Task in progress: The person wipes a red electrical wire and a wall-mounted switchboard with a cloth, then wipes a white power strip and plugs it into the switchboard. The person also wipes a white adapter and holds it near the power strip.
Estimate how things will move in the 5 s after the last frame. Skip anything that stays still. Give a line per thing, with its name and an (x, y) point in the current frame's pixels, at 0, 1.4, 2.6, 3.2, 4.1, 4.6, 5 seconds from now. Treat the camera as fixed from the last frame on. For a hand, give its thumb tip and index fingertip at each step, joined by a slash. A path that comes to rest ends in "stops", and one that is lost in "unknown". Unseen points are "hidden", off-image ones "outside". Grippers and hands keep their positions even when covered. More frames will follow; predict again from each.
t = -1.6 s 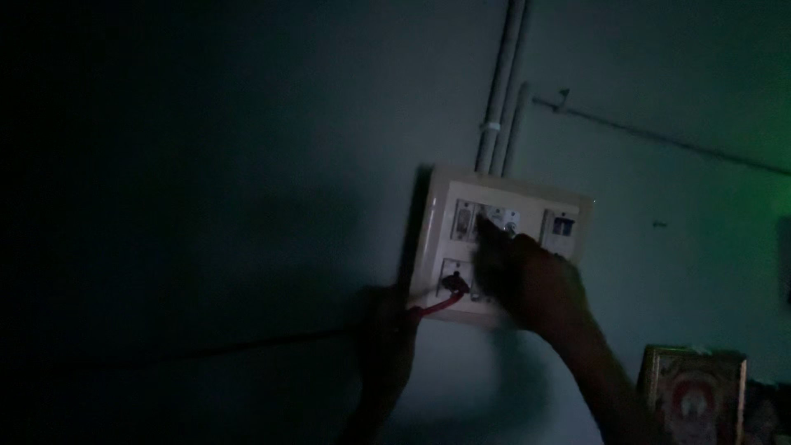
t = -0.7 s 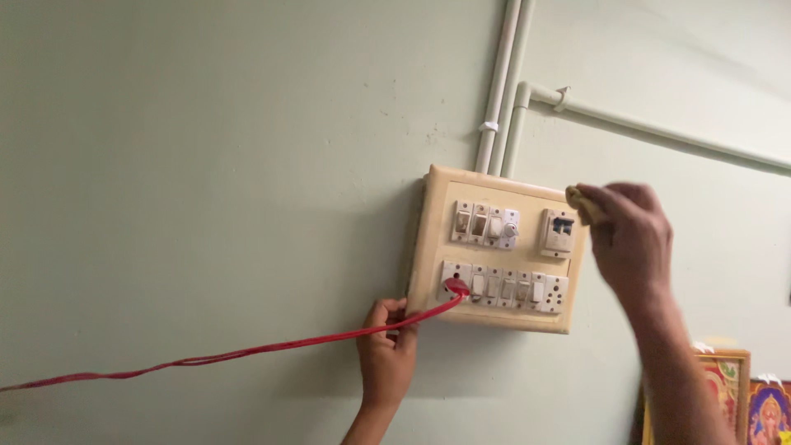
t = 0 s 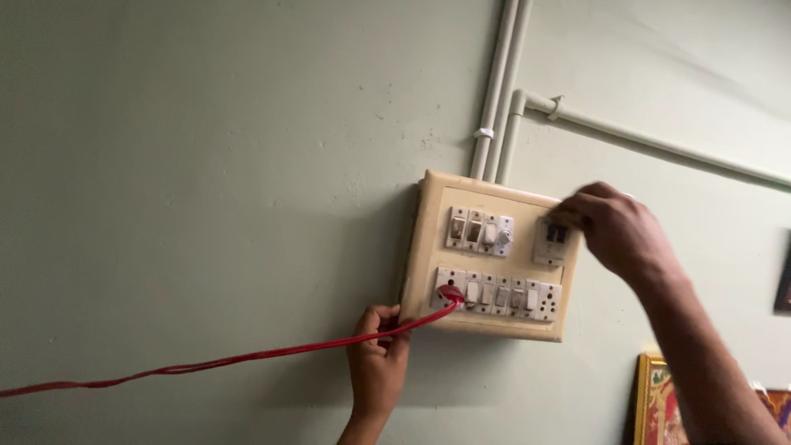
yellow cloth: (562, 218) (464, 210) (406, 268) (405, 229) (403, 179) (462, 164) (493, 164)
left hand: (409, 323)/(400, 315) (422, 327)/(413, 322) (421, 330)/(376, 302) (416, 332)/(355, 312) (412, 343)/(358, 321) (411, 335)/(359, 315) (411, 323)/(361, 306)
right hand: (569, 211)/(554, 212) (472, 208)/(460, 202) (416, 288)/(405, 295) (398, 216)/(410, 217) (407, 175)/(400, 179) (475, 174)/(445, 168) (495, 162)/(477, 163)

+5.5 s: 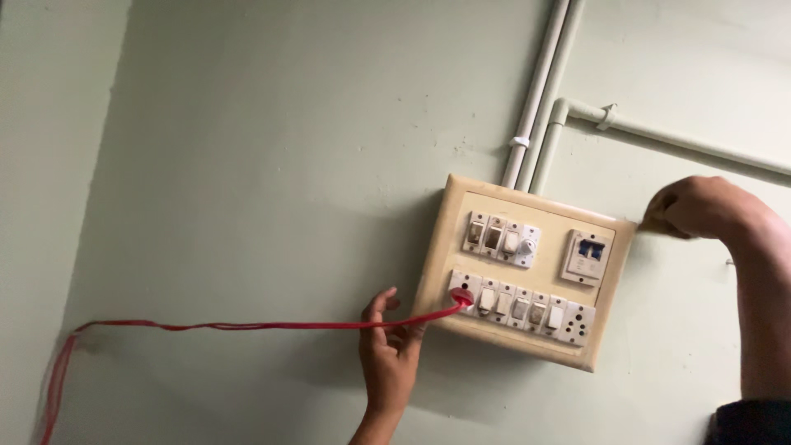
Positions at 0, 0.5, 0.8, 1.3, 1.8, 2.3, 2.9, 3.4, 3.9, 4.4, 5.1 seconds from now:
yellow cloth: (658, 220) (621, 211) (596, 306) (565, 368) (544, 386) (417, 367) outside outside outside outside (490, 323)
red electrical wire: (235, 326) (235, 326) (235, 326) (235, 326) (235, 326) (235, 326) (235, 326) (235, 326) (235, 326) (235, 326) (290, 347)
left hand: (424, 320)/(392, 292) (422, 304)/(410, 287) (418, 304)/(404, 284) (418, 310)/(406, 291) (418, 327)/(413, 309) (404, 349)/(403, 314) outside outside outside outside (421, 339)/(427, 325)
right hand: (661, 206)/(655, 214) (621, 235)/(613, 205) (582, 311)/(587, 294) (553, 360)/(569, 355) (520, 368)/(549, 366) (403, 374)/(409, 354) outside outside outside outside (475, 327)/(482, 330)

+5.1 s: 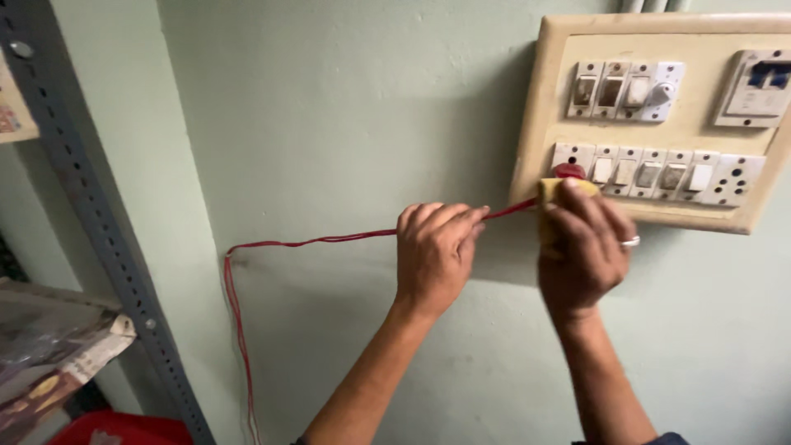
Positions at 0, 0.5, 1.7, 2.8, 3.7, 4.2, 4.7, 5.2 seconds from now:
yellow cloth: (559, 198) (557, 205) (366, 238) (323, 282) (255, 269) (301, 331) (319, 346) (344, 356)
red electrical wire: (358, 236) (364, 233) (359, 232) (336, 257) (290, 244) (314, 240) (321, 233) (380, 306)
left hand: (479, 223)/(485, 208) (474, 223)/(484, 214) (343, 237)/(353, 230) (286, 277)/(284, 272) (225, 264)/(231, 252) (197, 257)/(191, 250) (181, 258)/(179, 254) (268, 341)/(266, 340)
right hand: (540, 204)/(548, 208) (549, 214)/(546, 214) (372, 246)/(366, 239) (330, 288)/(319, 274) (261, 271)/(254, 255) (304, 334)/(299, 320) (328, 354)/(317, 334) (354, 361)/(346, 337)

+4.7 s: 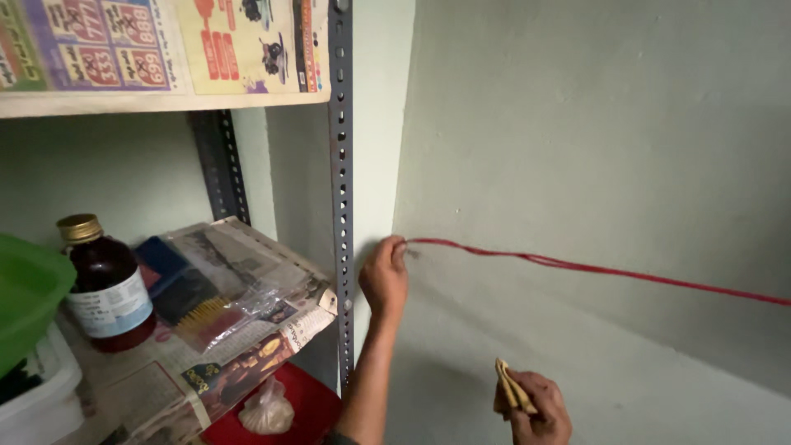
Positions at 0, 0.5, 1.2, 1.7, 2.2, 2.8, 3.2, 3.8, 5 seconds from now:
yellow cloth: (510, 389) (539, 414) outside outside outside outside outside outside outside
red electrical wire: (531, 258) (576, 361) outside outside outside outside outside outside outside
left hand: (400, 245)/(398, 240) (449, 357)/(444, 353) outside outside outside outside outside outside outside
right hand: (519, 403)/(513, 376) (550, 425)/(547, 393) outside outside outside outside outside outside outside

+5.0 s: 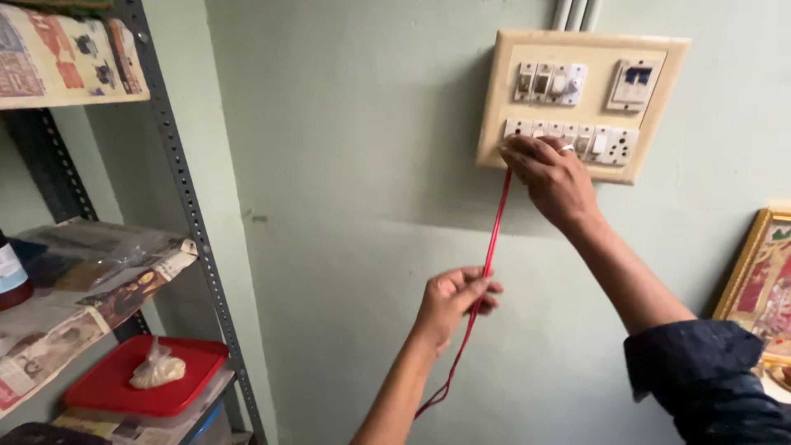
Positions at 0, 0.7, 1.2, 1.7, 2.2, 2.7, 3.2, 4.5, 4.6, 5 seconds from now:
yellow cloth: (508, 148) (460, 332) (462, 324) (515, 208) (507, 178) (458, 351) (455, 373) (450, 409) (459, 399) (490, 398)
red electrical wire: (488, 266) (474, 285) (476, 276) (475, 285) (478, 268) (459, 289) (464, 310) (461, 339) (470, 341) (496, 344)
left hand: (483, 280)/(492, 275) (456, 350)/(465, 348) (454, 354)/(461, 351) (455, 352)/(463, 354) (451, 348)/(459, 351) (442, 363)/(428, 345) (425, 427)/(429, 423) (427, 444)/(431, 436) (428, 438)/(433, 434) (429, 393)/(432, 390)
right hand: (520, 166)/(505, 150) (472, 341)/(453, 322) (475, 344)/(453, 326) (521, 208)/(521, 185) (514, 181)/(517, 157) (459, 354)/(464, 342) (449, 374)/(461, 364) (444, 404)/(460, 398) (452, 395)/(467, 388) (485, 387)/(492, 379)

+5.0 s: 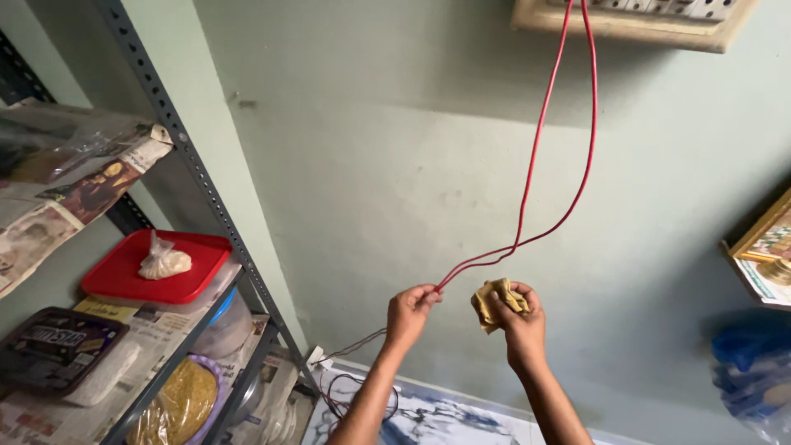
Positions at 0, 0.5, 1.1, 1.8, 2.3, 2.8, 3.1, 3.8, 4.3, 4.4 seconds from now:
yellow cloth: (497, 303) (460, 292) (431, 320) (381, 333) (429, 360) (506, 349) (534, 347) (484, 309) (443, 286) (433, 279)
red electrical wire: (509, 250) (504, 244) (465, 237) (469, 214) (472, 217) (499, 228) (511, 233) (476, 252) (457, 250) (453, 247)
left hand: (435, 294)/(439, 291) (429, 298)/(428, 288) (422, 300)/(425, 294) (407, 253)/(410, 252) (402, 274)/(405, 274) (468, 316)/(472, 308) (488, 319)/(494, 311) (452, 337)/(452, 327) (390, 345)/(389, 342) (376, 333)/(375, 331)
right hand: (493, 293)/(502, 285) (456, 287)/(461, 274) (417, 319)/(427, 305) (373, 335)/(373, 318) (425, 349)/(422, 342) (501, 326)/(498, 331) (528, 319)/(524, 332) (466, 303)/(463, 300) (432, 271)/(429, 265) (422, 262)/(419, 258)

